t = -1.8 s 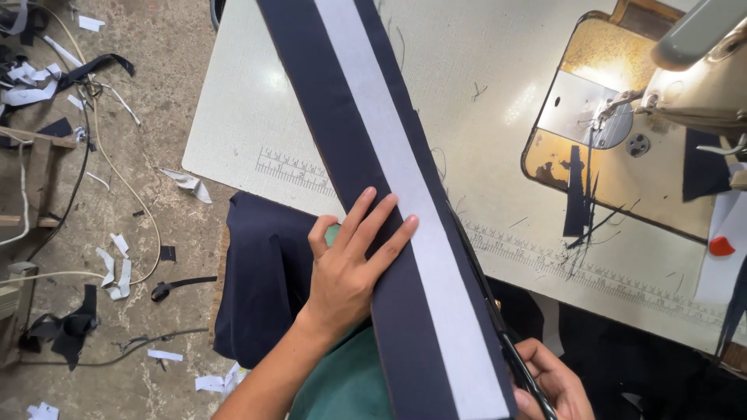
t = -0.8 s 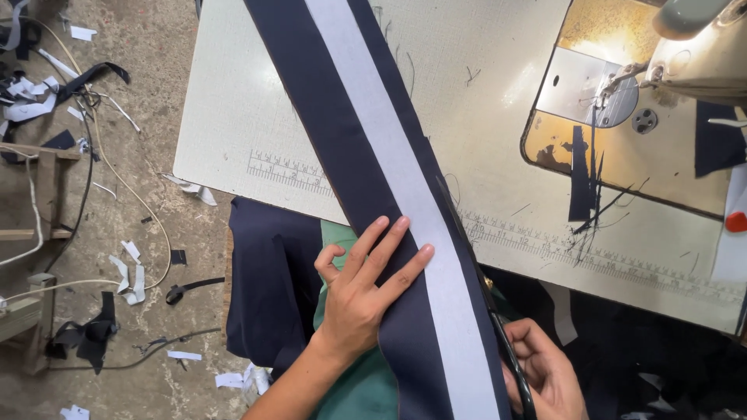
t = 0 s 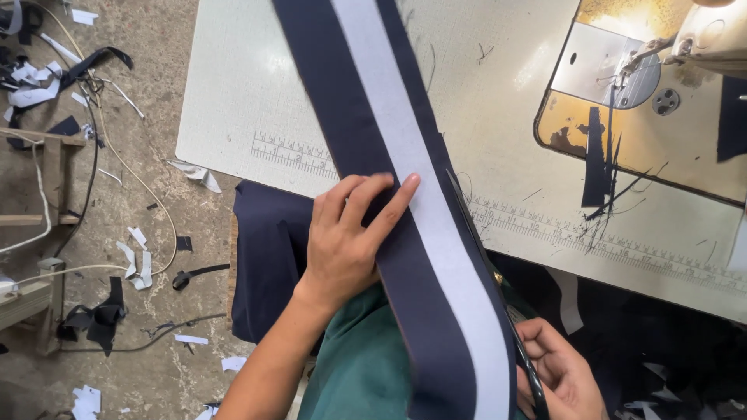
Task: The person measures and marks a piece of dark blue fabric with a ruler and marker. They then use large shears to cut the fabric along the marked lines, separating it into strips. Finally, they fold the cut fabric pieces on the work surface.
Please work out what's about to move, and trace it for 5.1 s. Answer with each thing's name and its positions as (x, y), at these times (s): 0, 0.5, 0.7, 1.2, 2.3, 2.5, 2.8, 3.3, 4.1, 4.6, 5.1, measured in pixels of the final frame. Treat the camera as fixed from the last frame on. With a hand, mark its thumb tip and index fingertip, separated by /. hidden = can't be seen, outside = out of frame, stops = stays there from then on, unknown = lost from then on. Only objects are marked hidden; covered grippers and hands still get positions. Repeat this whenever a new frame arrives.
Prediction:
long navy fabric strip with white band: (409, 204) (410, 211) (409, 212) (404, 204) (406, 215) (412, 220) (413, 225) (414, 226) (415, 223) (414, 219) (410, 230)
large black shears: (500, 292) (482, 243) (494, 274) (505, 302) (500, 291) (494, 289) (489, 286) (490, 288) (478, 273) (483, 277) (488, 283)
left hand: (408, 218)/(413, 181) (419, 241)/(424, 203) (419, 239)/(425, 205) (421, 249)/(426, 211) (382, 220)/(400, 185) (371, 222)/(413, 199) (372, 221)/(419, 206) (381, 219)/(420, 209) (393, 243)/(431, 230) (365, 220)/(410, 191) (368, 219)/(413, 197)
right hand: (506, 366)/(502, 348) (503, 356)/(500, 342) (507, 367)/(499, 345) (521, 387)/(521, 359) (514, 369)/(509, 353) (513, 373)/(509, 351) (492, 362)/(493, 340) (507, 378)/(506, 356) (477, 350)/(484, 336) (491, 360)/(494, 345) (504, 373)/(502, 344)

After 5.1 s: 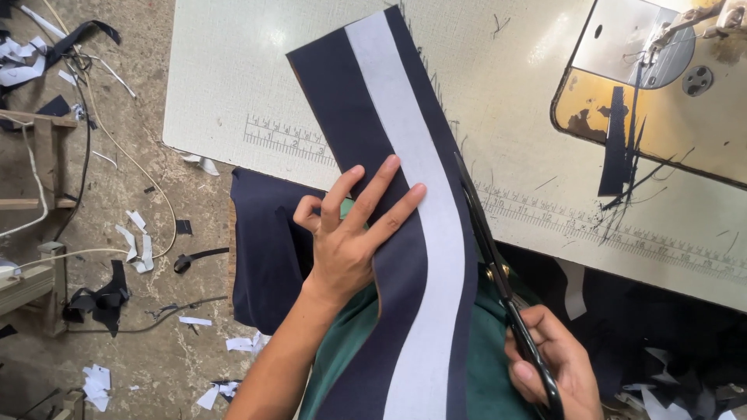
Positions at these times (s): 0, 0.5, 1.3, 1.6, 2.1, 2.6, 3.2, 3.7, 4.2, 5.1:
long navy fabric strip with white band: (420, 222) (425, 229) (429, 242) (430, 251) (434, 253) (434, 257) (433, 260) (432, 265) (429, 261) (542, 271)
large black shears: (498, 274) (491, 273) (485, 262) (476, 253) (474, 241) (469, 226) (465, 207) (474, 185) (521, 32) (528, 29)
left hand: (376, 210)/(423, 187) (380, 212)/(428, 195) (407, 236)/(438, 219) (406, 238)/(437, 224) (422, 257)/(440, 227) (424, 255)/(441, 229) (423, 258)/(441, 230) (404, 247)/(430, 217) (319, 205)/(340, 174) (479, 243)/(502, 229)
right hand: (514, 366)/(512, 336) (494, 355)/(500, 340) (486, 342)/(494, 326) (471, 334)/(481, 320) (468, 319)/(478, 304) (466, 304)/(474, 290) (461, 284)/(472, 276) (467, 258)/(483, 246) (540, 132)/(539, 110) (560, 282)/(589, 251)

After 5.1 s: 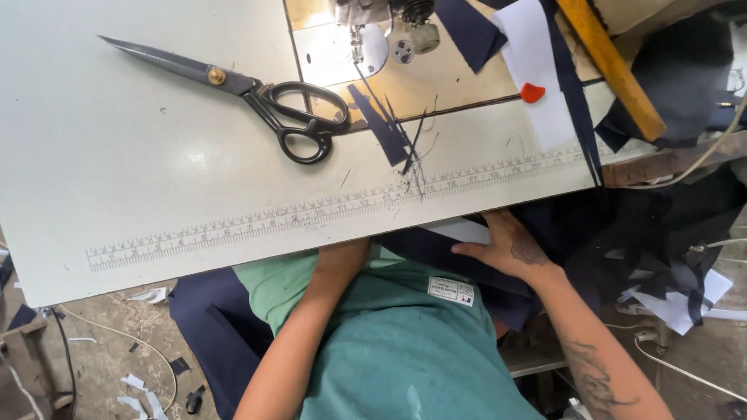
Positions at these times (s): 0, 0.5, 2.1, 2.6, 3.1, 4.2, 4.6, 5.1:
long navy fabric strip with white band: (438, 243) (422, 318) (360, 288) stops
large black shears: (239, 85) (239, 85) (213, 77) (110, 49) (101, 87) stops
short navy fabric piece: hidden hidden hidden hidden (517, 236) (296, 171) (285, 176) (295, 167)
narrow navy fabric scrap with trimmings: (379, 126) (379, 126) (379, 126) (379, 126) (379, 126) (443, 200) stops
left hand: (363, 249)/(375, 227) (374, 295)/(391, 284) (330, 151)/(307, 119) (176, 145)/(169, 141) (376, 333)/(344, 196) (288, 256)/(294, 292) (278, 267)/(280, 303) (297, 263)/(305, 291)
right hand: (451, 245)/(467, 205) (449, 331)/(420, 301) unknown

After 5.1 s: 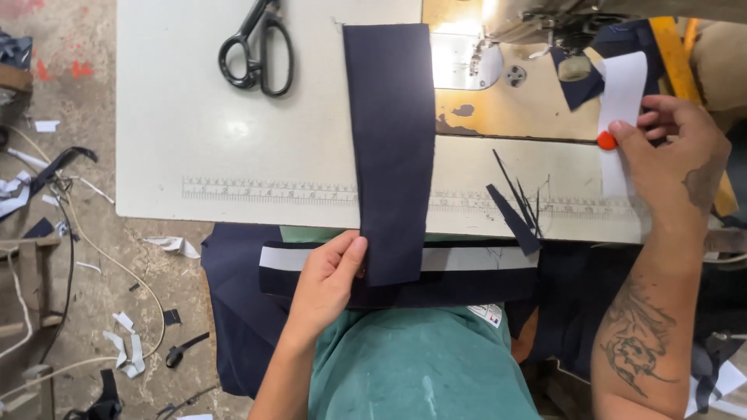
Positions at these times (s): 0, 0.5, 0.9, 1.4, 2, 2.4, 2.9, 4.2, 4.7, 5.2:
long navy fabric strip with white band: (426, 274) (426, 274) (426, 274) (426, 274) (426, 274) (426, 274) (426, 274) (426, 274) (426, 274) (297, 267)
short navy fabric piece: (391, 152) (391, 148) (391, 146) (380, 155) (410, 165) (374, 156) (374, 156) (374, 156) (352, 283) (351, 296)
white interfacing strip: (620, 117) (681, 132) (688, 210) (599, 249) (590, 249) (435, 244) (411, 183) (380, 300) hidden hidden
left hand: (364, 240)/(362, 268) (363, 268)/(358, 252) (387, 215)/(389, 183) (388, 199)/(397, 202) (412, 172)/(406, 145) (380, 155)/(422, 148) (396, 98)/(392, 41) (391, 258)/(388, 274) (321, 307)/(317, 285) (265, 283)/(276, 296)
right hand: (619, 120)/(644, 106) (709, 95)/(735, 96) (732, 189)/(709, 182) (603, 290)/(641, 262) (597, 297)/(662, 261) (457, 268)/(471, 206) (437, 254)/(447, 207) (465, 270)/(440, 258) (351, 271)/(356, 277) (366, 274)/(369, 274)

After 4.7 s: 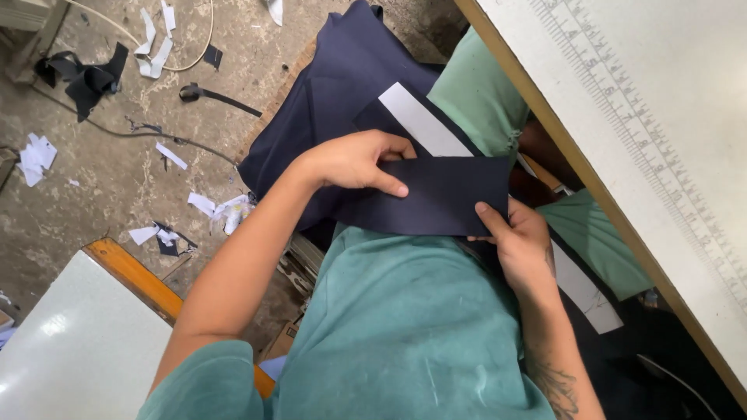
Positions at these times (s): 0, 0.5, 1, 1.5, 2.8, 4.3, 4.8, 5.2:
long navy fabric strip with white band: (432, 134) (437, 142) (448, 181) (435, 177) (557, 257) stops
short navy fabric piece: (432, 196) (416, 205) (474, 221) (462, 207) hidden outside stops
left hand: (415, 199)/(421, 173) (374, 122)/(358, 140) (420, 202)/(437, 198) (443, 224)/(444, 224) outside outside outside outside
right hand: (476, 196)/(470, 204) (477, 209)/(474, 211) (478, 198)/(467, 211) (494, 195)/(474, 209) outside (682, 310)/(708, 299) (662, 302)/(677, 284) (663, 302)/(682, 281)

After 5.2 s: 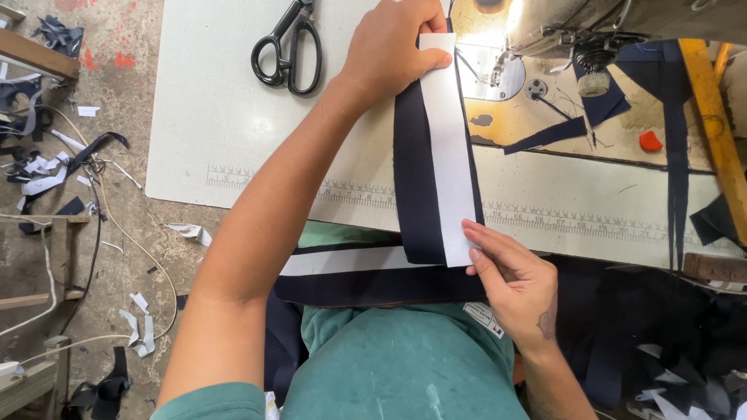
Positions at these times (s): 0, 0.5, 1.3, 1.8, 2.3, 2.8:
short navy fabric piece: (418, 157) (418, 157) (416, 184) (428, 203) (430, 181) (428, 163)
white interfacing strip: (449, 152) (454, 155) (449, 191) (447, 201) (452, 217) (452, 210)
left hand: (444, 60)/(435, 45) (448, 65)/(431, 60) (452, 151)/(450, 98) (452, 167)/(450, 111) (457, 188)/(456, 132) (459, 193)/(462, 135)
right hand: (471, 252)/(465, 233) (476, 254)/(475, 227) (455, 183)/(459, 144) (478, 172)/(472, 161) (636, 198)/(623, 181) (598, 210)/(576, 197)

